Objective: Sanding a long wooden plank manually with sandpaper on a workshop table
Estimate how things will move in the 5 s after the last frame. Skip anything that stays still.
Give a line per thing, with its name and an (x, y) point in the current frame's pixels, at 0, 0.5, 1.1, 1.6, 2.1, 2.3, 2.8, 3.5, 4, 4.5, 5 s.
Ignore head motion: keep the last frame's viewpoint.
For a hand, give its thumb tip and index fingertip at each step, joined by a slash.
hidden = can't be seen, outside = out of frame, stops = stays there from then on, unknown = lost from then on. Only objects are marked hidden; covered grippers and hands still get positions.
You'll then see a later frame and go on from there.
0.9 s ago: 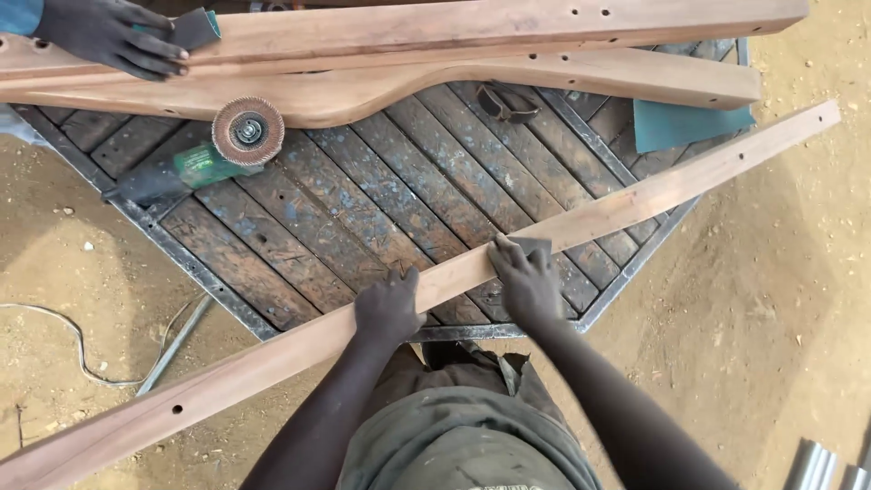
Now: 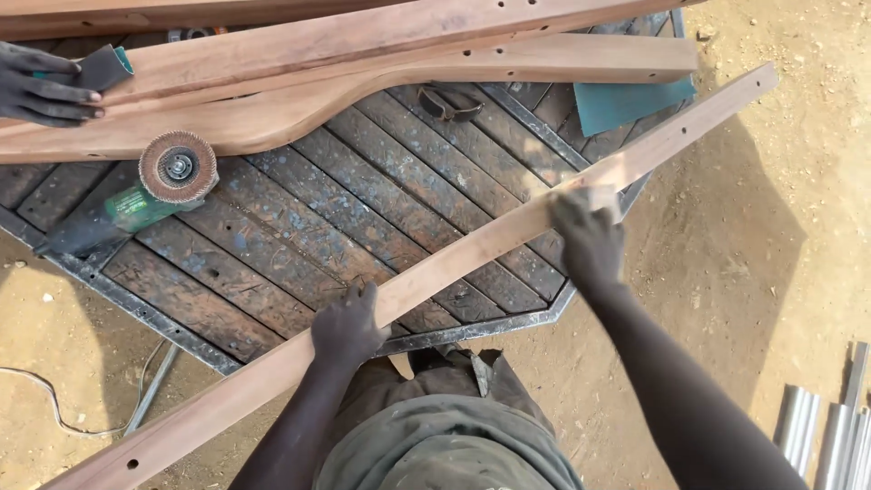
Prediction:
long curved wooden plank: (435, 272) (436, 271) (444, 276) (438, 273) (456, 257) (463, 250) (467, 252) (470, 249) (468, 248) (475, 247) (484, 245)
folded gray sandpaper: (600, 201) (600, 218) (505, 277) (488, 312) (437, 302) (438, 286) (484, 258) (486, 261) (464, 273) (498, 254) (473, 272)
left hand: (392, 325)/(372, 296) (391, 324)/(374, 295) (391, 323)/(371, 296) (415, 305)/(386, 286) (444, 255)/(433, 252) (446, 248)/(455, 235) (446, 255)/(455, 241) (443, 254)/(452, 240) (446, 251)/(454, 239) (455, 233)/(465, 215) (459, 230)/(468, 211)
right hand: (558, 230)/(540, 214) (556, 241)/(551, 214) (481, 300)/(473, 269) (506, 312)/(517, 287) (463, 277)/(474, 286) (460, 263)/(476, 278) (501, 241)/(514, 256) (508, 243)/(515, 259) (491, 252)/(497, 268) (516, 238)/(523, 254) (504, 252)/(505, 267)

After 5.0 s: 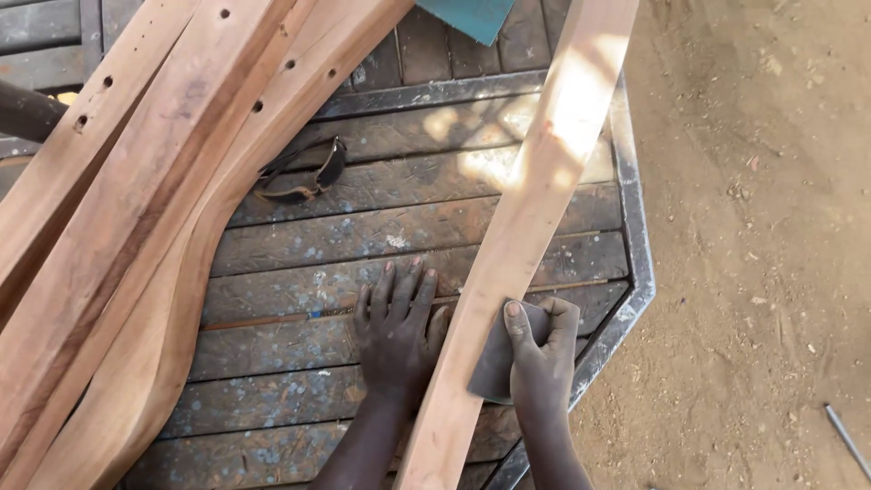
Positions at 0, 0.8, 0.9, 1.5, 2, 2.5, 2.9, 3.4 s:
folded gray sandpaper: (504, 354) (513, 310) (496, 364) (489, 373) (494, 330) (474, 365) (489, 344) (477, 366)
right hand: (520, 294)/(539, 305) (531, 261)/(552, 274) (514, 297)/(533, 312) (505, 311)/(529, 321) (491, 295)/(549, 293) (477, 307)/(532, 303) (482, 294)/(540, 290) (486, 305)/(530, 305)

